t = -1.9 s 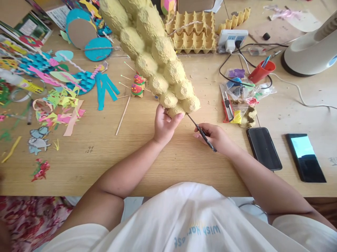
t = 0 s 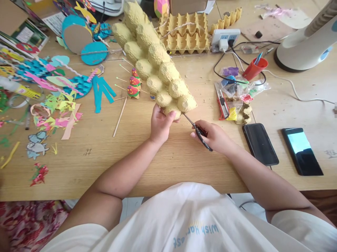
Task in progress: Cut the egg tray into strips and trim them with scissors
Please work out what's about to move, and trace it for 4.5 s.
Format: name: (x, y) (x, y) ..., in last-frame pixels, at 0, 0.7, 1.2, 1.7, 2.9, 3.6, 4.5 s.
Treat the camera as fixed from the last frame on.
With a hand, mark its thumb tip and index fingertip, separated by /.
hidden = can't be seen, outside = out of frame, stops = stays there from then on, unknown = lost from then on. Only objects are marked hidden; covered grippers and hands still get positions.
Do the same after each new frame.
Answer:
yellow two-row egg tray: (155, 62) (163, 69) (169, 75) (175, 83) (175, 85) (178, 88) (164, 70)
left hand: (175, 110)/(169, 102) (171, 109)/(171, 107) (173, 109)/(173, 109) (175, 108)/(176, 111) (175, 105)/(174, 113) (174, 104)/(174, 114) (179, 112)/(173, 107)
right hand: (190, 134)/(196, 133) (189, 134)/(193, 126) (189, 138)/(192, 130) (190, 138)/(191, 132) (185, 135)/(190, 131) (185, 136)/(193, 135) (189, 134)/(194, 136)

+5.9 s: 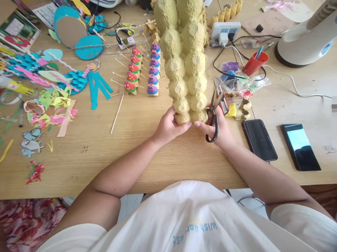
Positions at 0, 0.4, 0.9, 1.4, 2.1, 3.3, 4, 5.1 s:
yellow two-row egg tray: (186, 62) (185, 66) (187, 62) (186, 72) (187, 69) (188, 68) (195, 67) (185, 70)
black-handled scissors: (213, 113) (212, 113) (213, 113) (213, 113) (214, 112) (214, 113) (211, 113) (205, 104)
left hand: (193, 123)/(185, 108) (191, 124)/(187, 109) (190, 124)/(186, 108) (191, 125)/(187, 109) (190, 126)/(187, 109) (184, 111)/(183, 103) (190, 118)/(182, 105) (184, 111)/(180, 104)
right hand: (195, 124)/(200, 104) (197, 124)/(196, 106) (197, 123)/(199, 104) (198, 121)/(198, 106) (201, 121)/(196, 100) (195, 121)/(203, 112) (195, 121)/(197, 102) (187, 112)/(189, 97)

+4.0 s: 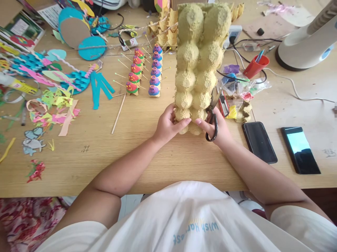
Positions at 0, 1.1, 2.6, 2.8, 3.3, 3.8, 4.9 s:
yellow two-row egg tray: (197, 70) (187, 73) (186, 81) (186, 75) (180, 78) (185, 94) (184, 105)
black-handled scissors: (212, 115) (206, 106) (205, 106) (205, 105) (209, 104) (206, 106) (204, 105)
left hand: (191, 120)/(183, 106) (185, 112)/(181, 106) (184, 113)/(182, 107) (185, 113)/(182, 105) (175, 104)/(174, 96) (185, 114)/(181, 102) (184, 112)/(183, 107)
right hand: (196, 123)/(198, 104) (188, 114)/(190, 99) (193, 111)/(189, 96) (191, 114)/(190, 96) (195, 109)/(195, 95) (191, 110)/(191, 99) (191, 108)/(189, 96)

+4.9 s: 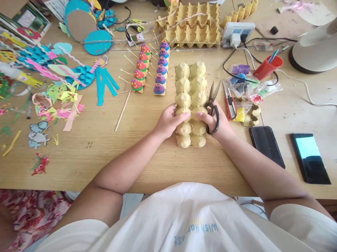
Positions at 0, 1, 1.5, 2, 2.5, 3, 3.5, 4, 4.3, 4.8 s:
yellow two-row egg tray: (191, 105) (196, 110) (191, 120) (191, 122) (191, 123) (191, 124) (194, 130) (191, 133) stops
black-handled scissors: (212, 106) (220, 102) (213, 106) (212, 107) (213, 107) (212, 108) (212, 106) stops
left hand: (190, 113)/(188, 107) (195, 120)/(193, 108) (191, 112)/(187, 104) (192, 114)/(188, 107) (191, 114)/(188, 105) (189, 114)/(188, 105) (194, 118)/(193, 108) (191, 110)/(186, 101) (190, 109)/(186, 103) (190, 110)/(187, 105)
right hand: (199, 109)/(196, 96) (210, 98)/(200, 93) (197, 113)/(198, 102) (194, 113)/(198, 102) (196, 110)/(195, 99) (201, 106)/(193, 102) unknown

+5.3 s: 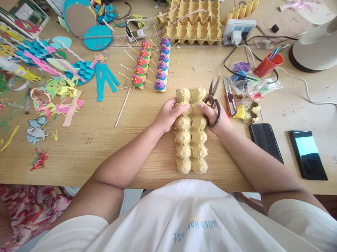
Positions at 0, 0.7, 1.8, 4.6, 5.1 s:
yellow two-row egg tray: (191, 130) (191, 128) (191, 137) (206, 89) (196, 69)
black-handled scissors: (212, 101) (213, 99) (212, 97) (228, 94) (214, 100)
left hand: (191, 105)/(188, 101) (183, 97)/(183, 90) (191, 98)/(187, 100) (194, 109)/(191, 98) (191, 104)/(185, 92)
right hand: (199, 101)/(194, 96) (192, 110)/(198, 93) (193, 101)/(199, 96) (218, 85)/(212, 88) (197, 104)/(202, 94)

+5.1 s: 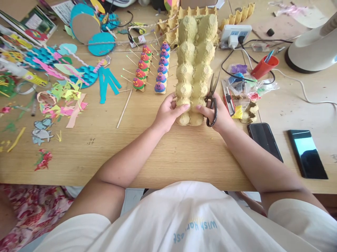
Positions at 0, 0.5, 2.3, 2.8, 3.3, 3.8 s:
yellow two-row egg tray: (194, 71) (192, 80) (195, 125) (194, 102) (196, 94) (195, 94)
black-handled scissors: (212, 100) (212, 100) (227, 88) (236, 89) hidden hidden
right hand: (195, 104)/(201, 95) (199, 102)/(195, 98) (208, 102)/(204, 92) (219, 89)/(224, 80) unknown

